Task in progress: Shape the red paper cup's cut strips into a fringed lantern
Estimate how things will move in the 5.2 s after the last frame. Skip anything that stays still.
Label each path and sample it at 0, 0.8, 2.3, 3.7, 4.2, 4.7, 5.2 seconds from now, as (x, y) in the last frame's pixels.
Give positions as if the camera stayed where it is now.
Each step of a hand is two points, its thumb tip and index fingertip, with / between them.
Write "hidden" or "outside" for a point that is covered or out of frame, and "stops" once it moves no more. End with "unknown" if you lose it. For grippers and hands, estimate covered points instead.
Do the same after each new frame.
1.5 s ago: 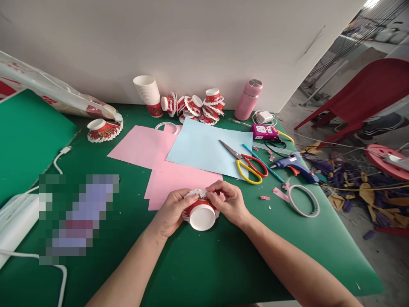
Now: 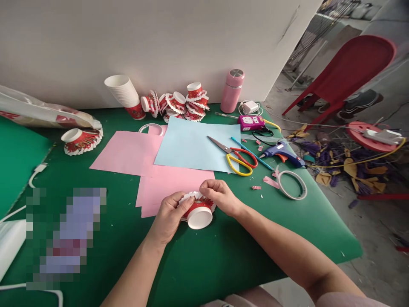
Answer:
red paper cup with white fringed rim: (198, 211) (200, 216) (197, 209) (191, 198) (177, 187) (181, 188) (180, 191)
left hand: (196, 196)/(190, 208) (200, 202)/(193, 213) (195, 194)/(198, 199) (186, 189)/(192, 186) (188, 199)/(194, 196) (198, 205)/(198, 191) (188, 195)/(194, 192)
right hand: (199, 189)/(204, 196) (196, 197)/(200, 201) (197, 185)/(196, 191) (205, 175)/(203, 170) (197, 195)/(193, 192) (196, 187)/(198, 189) (194, 192)/(193, 193)

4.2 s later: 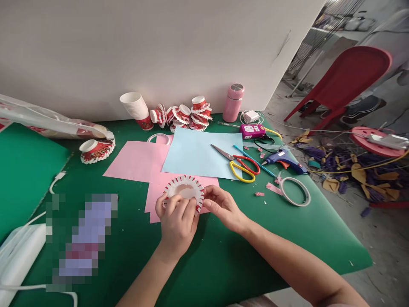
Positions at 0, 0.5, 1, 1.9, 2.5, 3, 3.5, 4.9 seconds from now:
red paper cup with white fringed rim: (184, 194) (188, 194) (187, 197) (187, 198) (186, 197) (200, 202) (205, 227) (203, 224)
left hand: (194, 204)/(200, 201) (203, 210)/(204, 197) (194, 201)/(200, 198) (196, 202)/(199, 202) (196, 201)/(199, 204) (193, 204)/(195, 219) (196, 215)/(193, 230) (194, 212)/(201, 219)
right hand: (203, 200)/(199, 198) (202, 193)/(203, 196) (200, 198)/(198, 199) (200, 200)/(198, 204) (198, 201)/(196, 204) (205, 193)/(205, 200) (199, 201)/(204, 209) (200, 201)/(202, 204)

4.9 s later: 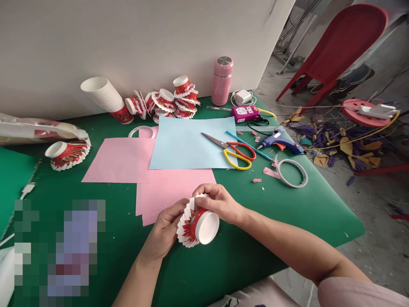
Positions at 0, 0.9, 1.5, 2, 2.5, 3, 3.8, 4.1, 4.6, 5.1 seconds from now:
red paper cup with white fringed rim: (199, 223) (196, 224) (193, 215) (193, 217) (191, 214) (189, 212) (183, 195) (183, 195) (187, 194) (189, 196)
left hand: (188, 211)/(196, 217) (187, 213)/(195, 216) (187, 201)/(193, 202) (187, 200)/(192, 205) (182, 198)/(187, 200) (176, 195)/(179, 204) (153, 191)/(156, 180) (161, 192)/(160, 178) (199, 199)/(187, 176) (194, 195)/(189, 181)
right hand: (192, 201)/(196, 201) (193, 199)/(194, 202) (194, 191)/(190, 197) (193, 191)/(182, 196) (197, 184)/(187, 184) (191, 192)/(196, 200) (199, 185)/(199, 179) (204, 175)/(198, 168) (200, 177)/(194, 170) (202, 182)/(196, 184)

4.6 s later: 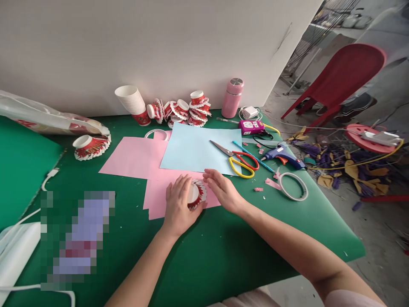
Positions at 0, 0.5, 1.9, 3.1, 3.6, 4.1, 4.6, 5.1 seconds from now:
red paper cup with white fringed rim: (193, 194) (194, 196) (195, 195) (195, 194) (191, 175) stops
left hand: (204, 199)/(195, 177) (199, 196)/(196, 181) (199, 195)/(197, 180) (197, 197)/(197, 182) (190, 189)/(185, 174) (197, 184)/(198, 179) (201, 190)/(199, 192) (197, 190)/(197, 190)
right hand: (207, 179)/(201, 172) (207, 184)/(202, 186) (205, 181)/(204, 184) (198, 179)/(198, 184) (202, 180)/(203, 181) (206, 177)/(205, 184) (204, 180)/(205, 188) (202, 183)/(202, 189)

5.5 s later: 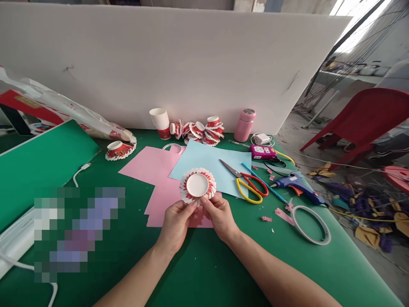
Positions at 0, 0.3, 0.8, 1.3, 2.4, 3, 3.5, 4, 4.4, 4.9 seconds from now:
right hand: (202, 197)/(199, 201) (198, 201)/(199, 197) (201, 197)/(203, 193) (202, 197)/(203, 194) (200, 198)/(201, 190) (200, 200)/(201, 193) (198, 202)/(198, 197) (197, 204)/(198, 202) (202, 196)/(200, 195) (204, 195)/(203, 193)

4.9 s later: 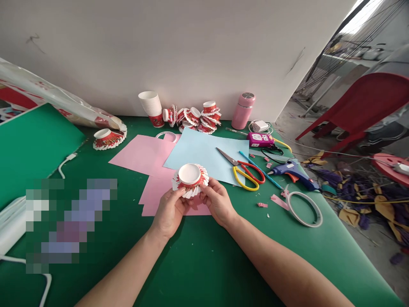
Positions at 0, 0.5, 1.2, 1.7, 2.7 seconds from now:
red paper cup with white fringed rim: (190, 179) (192, 177) (195, 183) (199, 188) (199, 186)
right hand: (200, 183)/(199, 181) (204, 180)/(202, 179) (210, 176)/(207, 169) (210, 177)/(209, 166) (220, 172)/(218, 166)

